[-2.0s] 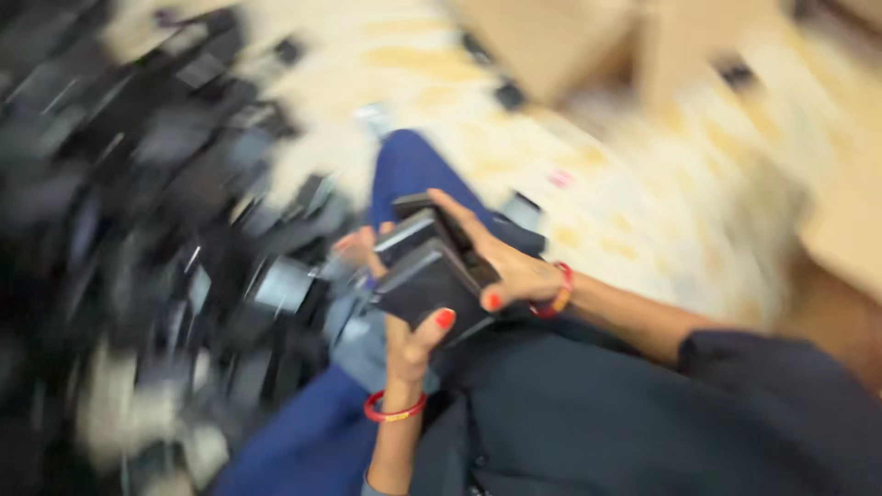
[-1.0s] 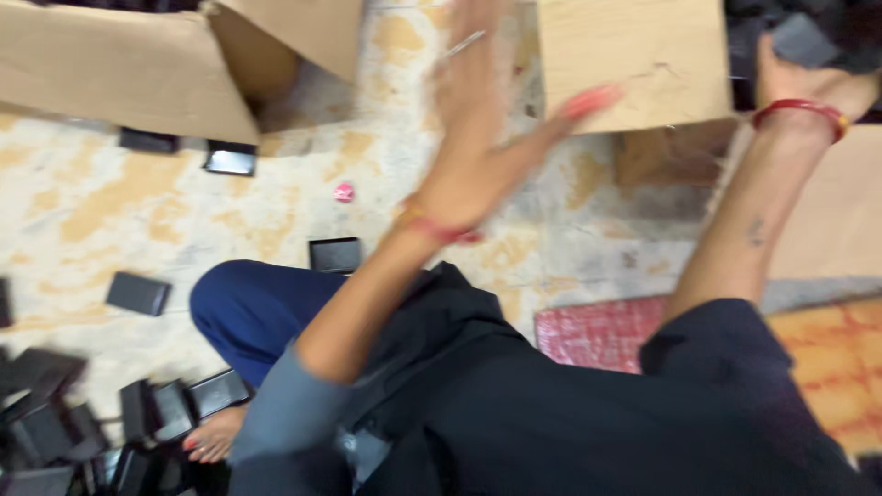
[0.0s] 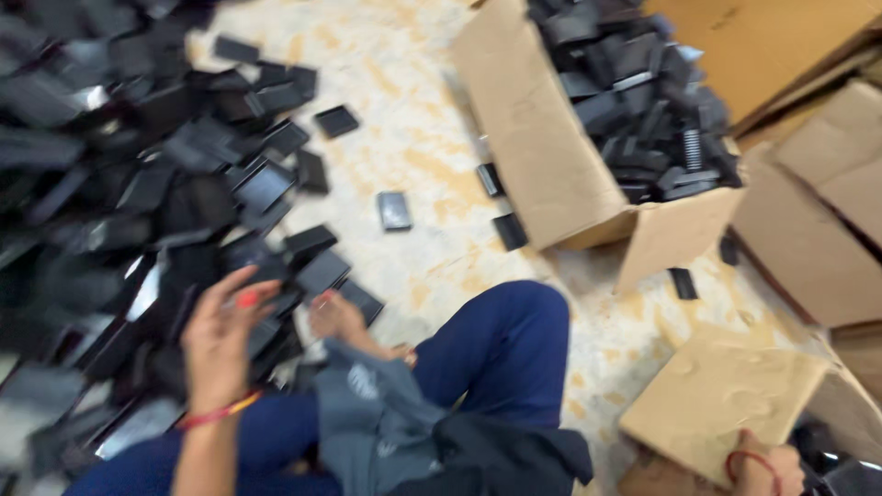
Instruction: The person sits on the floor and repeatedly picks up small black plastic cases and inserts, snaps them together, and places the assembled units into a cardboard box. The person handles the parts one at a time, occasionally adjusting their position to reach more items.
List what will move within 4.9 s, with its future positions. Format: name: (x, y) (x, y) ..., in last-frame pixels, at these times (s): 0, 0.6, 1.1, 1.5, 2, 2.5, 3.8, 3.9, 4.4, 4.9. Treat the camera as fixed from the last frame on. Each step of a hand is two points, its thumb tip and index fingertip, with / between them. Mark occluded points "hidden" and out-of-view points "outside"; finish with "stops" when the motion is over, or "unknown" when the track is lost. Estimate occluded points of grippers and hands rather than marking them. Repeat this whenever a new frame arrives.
stack of black plastic cases with ribbed sides: hidden hidden hidden hidden (178, 182) (119, 469) (175, 399) (181, 398) (223, 383) (181, 387)
left hand: (250, 291)/(251, 270) (71, 478)/outside (80, 459)/(82, 467) (229, 328)/(222, 316) (216, 349)/(84, 366) outside/(80, 453) (146, 421)/(144, 381) (156, 415)/(149, 380) (250, 370)/(185, 365) (176, 402)/(154, 393)
right hand: (706, 381)/(715, 378) (414, 195)/(420, 181) (248, 287)/(231, 275) (239, 315)/(206, 309) (193, 209)/(162, 209) (93, 396)/(98, 389) (178, 402)/(146, 364) (176, 409)/(145, 373) (192, 371)/(190, 353) (119, 332)/(131, 326)

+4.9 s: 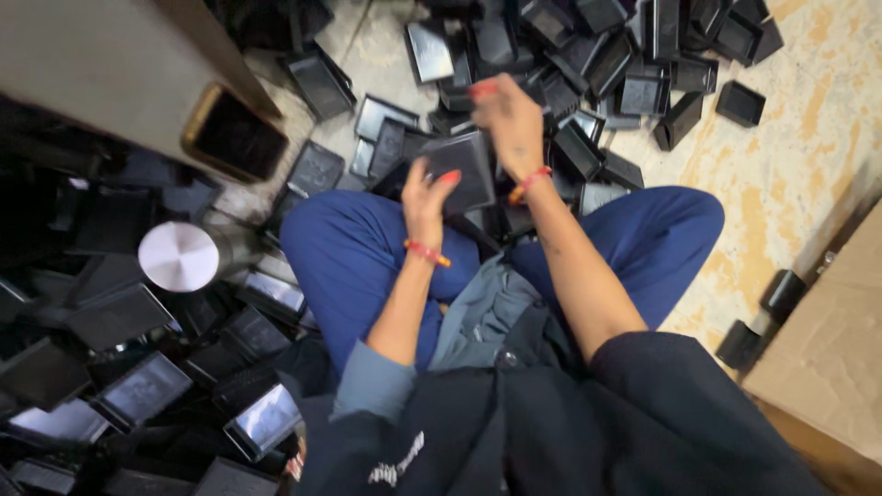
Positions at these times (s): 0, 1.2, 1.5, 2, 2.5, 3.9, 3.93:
stack of black plastic cases with ribbed sides: (459, 172) (467, 180) (474, 172) (484, 182) (474, 173) (399, 209) (398, 209)
left hand: (451, 179)/(440, 156) (453, 178)/(464, 160) (467, 173)/(472, 172) (476, 193)/(475, 158) (475, 197)/(469, 192) (345, 172)/(384, 169) (345, 172)/(384, 169)
right hand: (480, 99)/(479, 101) (477, 232)/(483, 162) (493, 210)/(502, 147) (513, 166)/(510, 142) (485, 175)/(495, 135) (484, 220)/(455, 141) (485, 209)/(455, 132)

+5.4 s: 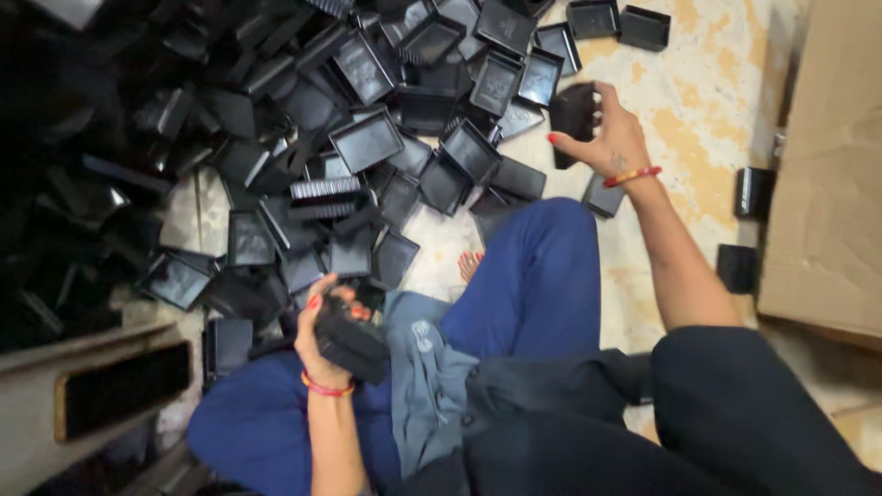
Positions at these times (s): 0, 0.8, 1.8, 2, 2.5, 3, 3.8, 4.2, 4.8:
stack of black plastic cases with ribbed sides: (351, 339) (387, 442) (412, 466) (418, 456) (366, 434) (395, 416) (745, 424) outside hidden
black plastic case half: (573, 124) (421, 395) (436, 420) (429, 420) (423, 354) hidden hidden hidden hidden
left hand: (308, 301)/(332, 275) (404, 434)/(365, 382) (406, 441)/(415, 403) (414, 435)/(411, 403) (305, 415)/(329, 369) (415, 474)/(329, 378) (387, 236)/(389, 216) (381, 180)/(384, 168) (327, 227)/(327, 210)
right hand: (545, 138)/(588, 80) (411, 448)/(391, 354) (421, 421)/(388, 370) (421, 446)/(393, 381) (416, 378)/(425, 324) (423, 451)/(382, 362) (681, 426)/(804, 411) outside outside

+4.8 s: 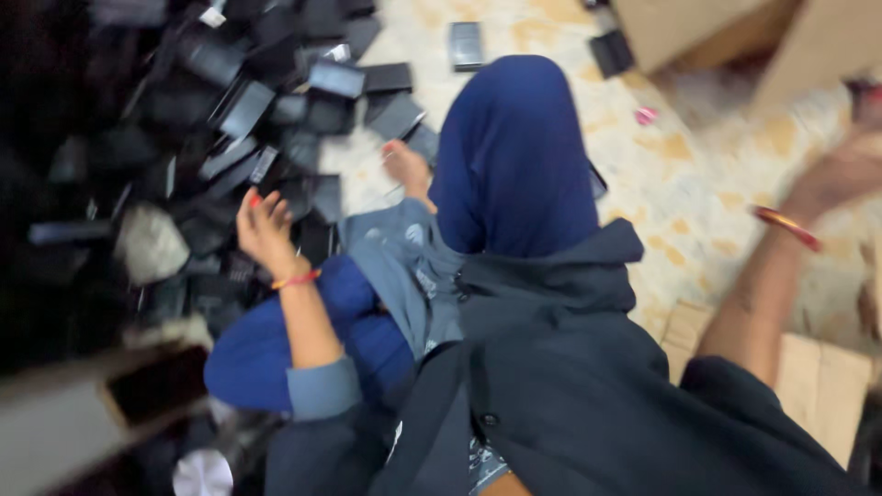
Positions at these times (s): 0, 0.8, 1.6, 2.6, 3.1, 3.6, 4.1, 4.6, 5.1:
stack of black plastic cases: hidden (422, 141) (340, 236) (338, 252) (314, 255) (373, 205) (372, 197) (340, 240) (326, 268)
black plastic case: hidden hidden hidden hidden (324, 101) (362, 68) (313, 153) (295, 182) (292, 178)
left hand: (257, 201)/(253, 190) (261, 251)/(257, 240) (324, 238)/(308, 222) (297, 250)/(322, 225) (271, 269)/(283, 247) (395, 194)/(351, 203) (394, 204)/(342, 197) (309, 208)/(292, 196) (292, 232)/(276, 219)
right hand: (798, 84)/(860, 80) (414, 153)/(409, 110) (350, 178)/(335, 151) (360, 118)/(351, 102) (337, 112)/(309, 80) (353, 45)/(347, 76) (326, 146)/(306, 113) (315, 167)/(320, 168) (298, 181)/(261, 160)

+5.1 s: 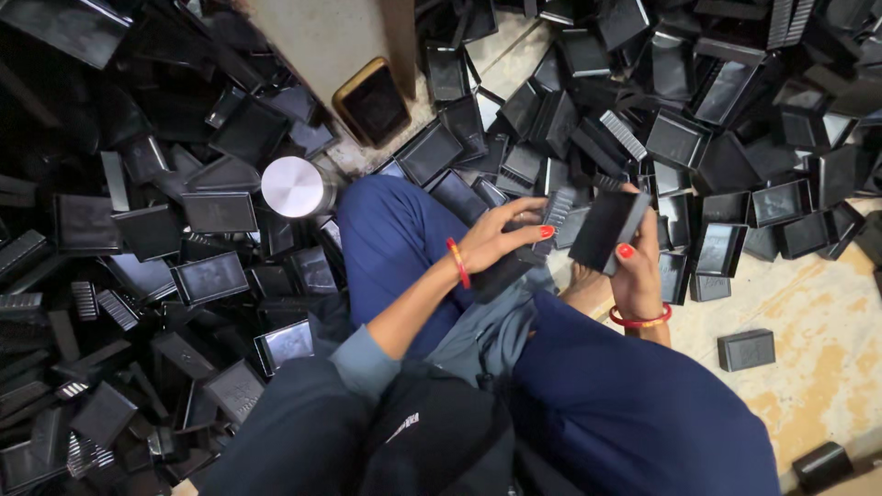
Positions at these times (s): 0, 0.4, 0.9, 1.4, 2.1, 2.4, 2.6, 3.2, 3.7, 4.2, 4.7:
stack of black plastic cases: (507, 269) (503, 284) (501, 290) (501, 289) (500, 233) (465, 210) (421, 233) hidden hidden (443, 251) (453, 323)
black plastic case: (609, 231) (564, 238) (562, 241) (546, 240) hidden hidden hidden hidden hidden hidden hidden
black plastic case: hidden hidden hidden hidden hidden hidden hidden (524, 69) (491, 188) (481, 222) (494, 253)
left hand: (548, 238)/(552, 204) (537, 239)/(545, 219) (537, 242)/(543, 218) (538, 250)/(537, 221) (509, 207)/(493, 175) (441, 168)/(460, 166) (357, 180)/(406, 173) (501, 255)/(410, 193) (541, 228)/(403, 174) (515, 286)/(451, 222) (461, 294)/(451, 264)
right hand: (612, 247)/(624, 190) (560, 265)/(577, 203) (562, 262)/(579, 201) (544, 272)/(563, 208) (491, 273)/(513, 217) (515, 223)/(499, 176) (568, 109)/(532, 85) (514, 100)/(510, 45) (514, 205)/(484, 144) (501, 250)/(464, 181) (490, 217)/(460, 210)

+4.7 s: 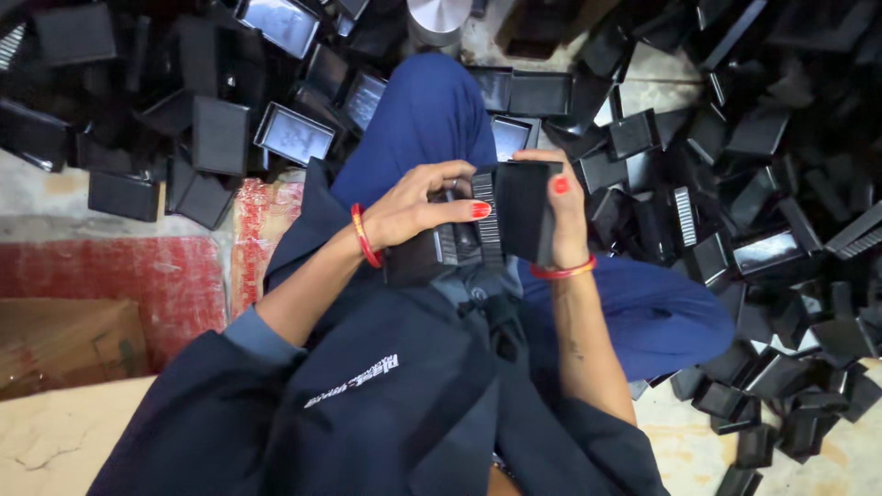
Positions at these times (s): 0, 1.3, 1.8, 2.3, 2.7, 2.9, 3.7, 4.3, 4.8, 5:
stack of black plastic cases: (444, 237) (458, 235) (230, 92) hidden hidden hidden hidden hidden hidden hidden
black plastic case half: hidden hidden hidden hidden hidden (534, 219) (584, 195) (613, 216) (573, 207) (580, 214)
ribbed black plastic insert: hidden hidden hidden hidden hidden hidden hidden (587, 91) (555, 161) (560, 172)
left hand: (476, 216)/(479, 193) (497, 203)/(496, 189) (224, 136)/(218, 117) outside (456, 136)/(472, 120) (514, 166)/(537, 149) (592, 174)/(600, 162) (587, 111)/(584, 92) (552, 156)/(559, 162) (560, 165)/(568, 154)
right hand: (556, 175)/(528, 157) (530, 197)/(526, 186) (498, 206)/(497, 178) (493, 214)/(495, 195) (522, 228)/(536, 206) (552, 218)/(568, 205) (566, 239)/(630, 176) (650, 216)/(653, 196) (584, 184)/(600, 162) (610, 191)/(617, 165)

